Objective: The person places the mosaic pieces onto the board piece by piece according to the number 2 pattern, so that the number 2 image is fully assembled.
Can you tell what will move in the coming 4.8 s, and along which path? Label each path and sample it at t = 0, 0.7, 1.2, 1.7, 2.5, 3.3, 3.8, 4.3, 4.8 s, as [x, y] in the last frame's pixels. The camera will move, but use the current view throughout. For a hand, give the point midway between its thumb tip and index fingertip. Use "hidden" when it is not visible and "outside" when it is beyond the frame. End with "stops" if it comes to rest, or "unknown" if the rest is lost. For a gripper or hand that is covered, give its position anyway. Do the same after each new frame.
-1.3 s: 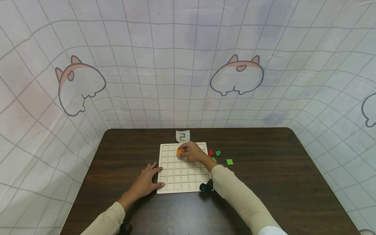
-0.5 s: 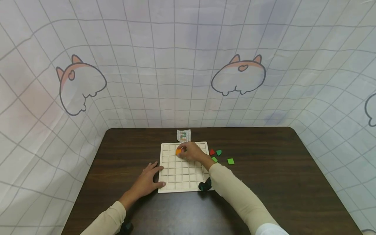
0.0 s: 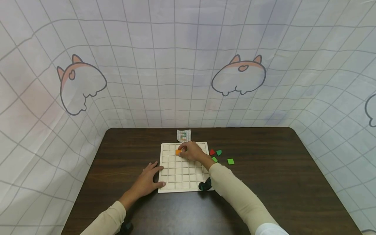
right hand: [178, 151] [178, 151] [188, 148] [208, 149] [229, 159] stops

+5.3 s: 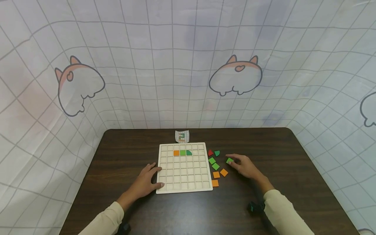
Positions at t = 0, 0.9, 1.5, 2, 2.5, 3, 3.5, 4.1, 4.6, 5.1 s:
light green square tile: [230, 161] [221, 161] [212, 160] [205, 159] [200, 158] [194, 158] [192, 158] stops
right hand: [225, 158] [216, 159] [210, 158] [203, 158] [198, 156] [193, 156] [191, 156] stops

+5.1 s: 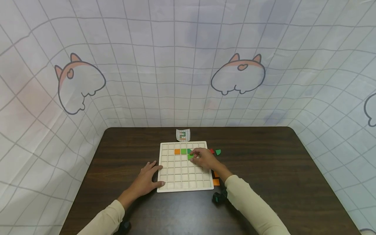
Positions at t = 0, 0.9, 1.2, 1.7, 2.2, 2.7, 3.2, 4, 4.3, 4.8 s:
right hand: [189, 156] [190, 156] [189, 156] [189, 156] [189, 156] [192, 155] [205, 152] [217, 150] stops

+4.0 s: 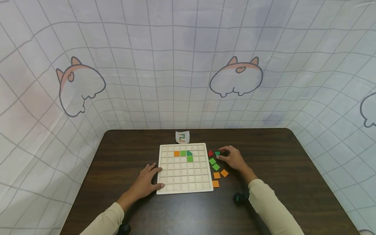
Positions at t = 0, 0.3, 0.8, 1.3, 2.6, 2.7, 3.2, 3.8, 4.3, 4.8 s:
dark green quarter-circle tile: [217, 153] [217, 153] [218, 153] [218, 154] [220, 155] [220, 155] [219, 155] [217, 155] [209, 156] [202, 160]
right hand: [216, 152] [216, 152] [215, 152] [215, 152] [216, 154] [216, 154] [215, 155] [213, 154] [207, 156] [200, 159]

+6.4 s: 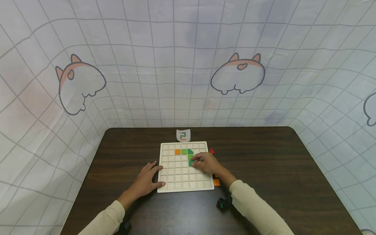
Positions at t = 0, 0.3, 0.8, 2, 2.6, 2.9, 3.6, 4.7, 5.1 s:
right hand: [191, 161] [191, 161] [190, 161] [208, 154] [215, 161] stops

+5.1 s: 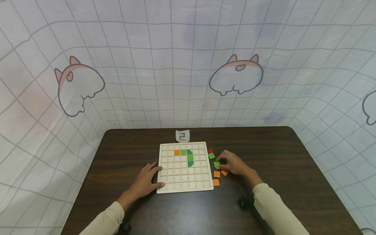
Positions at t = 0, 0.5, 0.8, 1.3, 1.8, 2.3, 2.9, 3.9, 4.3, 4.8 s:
light green square tile: [217, 164] [217, 163] [217, 163] [216, 162] [209, 160] [201, 161] [192, 163] [186, 164] stops
right hand: [214, 163] [214, 162] [214, 163] [213, 161] [207, 159] [199, 161] [191, 162] [184, 163] stops

